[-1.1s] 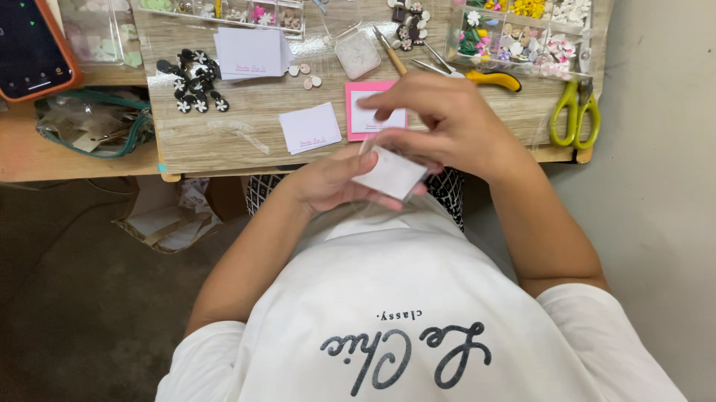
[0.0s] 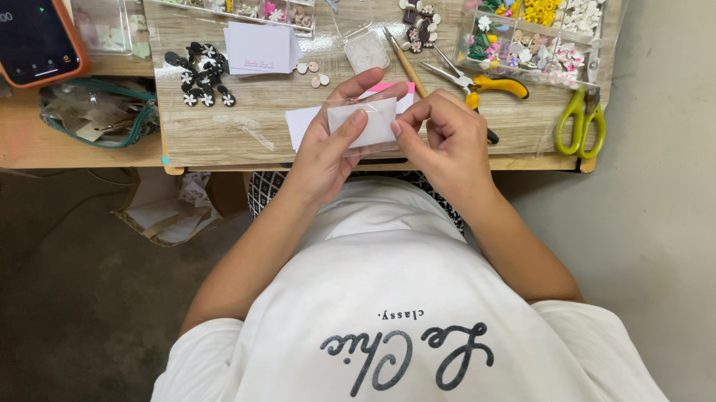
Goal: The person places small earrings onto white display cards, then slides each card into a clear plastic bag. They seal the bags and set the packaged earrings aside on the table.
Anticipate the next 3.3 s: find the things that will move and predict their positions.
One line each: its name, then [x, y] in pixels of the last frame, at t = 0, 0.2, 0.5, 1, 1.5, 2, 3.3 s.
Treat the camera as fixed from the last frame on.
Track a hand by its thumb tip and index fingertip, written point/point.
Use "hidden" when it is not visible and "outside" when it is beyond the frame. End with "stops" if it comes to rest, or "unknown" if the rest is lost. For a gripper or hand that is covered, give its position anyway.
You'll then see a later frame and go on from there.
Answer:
white earring card in clear plastic bag: [362, 123] [363, 123] [366, 122] [370, 122] [376, 135] [340, 109] [24, 192]
left hand: [366, 112]/[380, 75] [367, 113]/[381, 76] [370, 115]/[381, 76] [376, 116]/[389, 78] [383, 126]/[396, 94] [339, 97]/[357, 65] outside
right hand: [396, 121]/[407, 132] [397, 120]/[408, 132] [398, 121]/[410, 132] [401, 121]/[413, 132] [408, 101]/[428, 121] [376, 126]/[403, 139] [12, 167]/[3, 160]

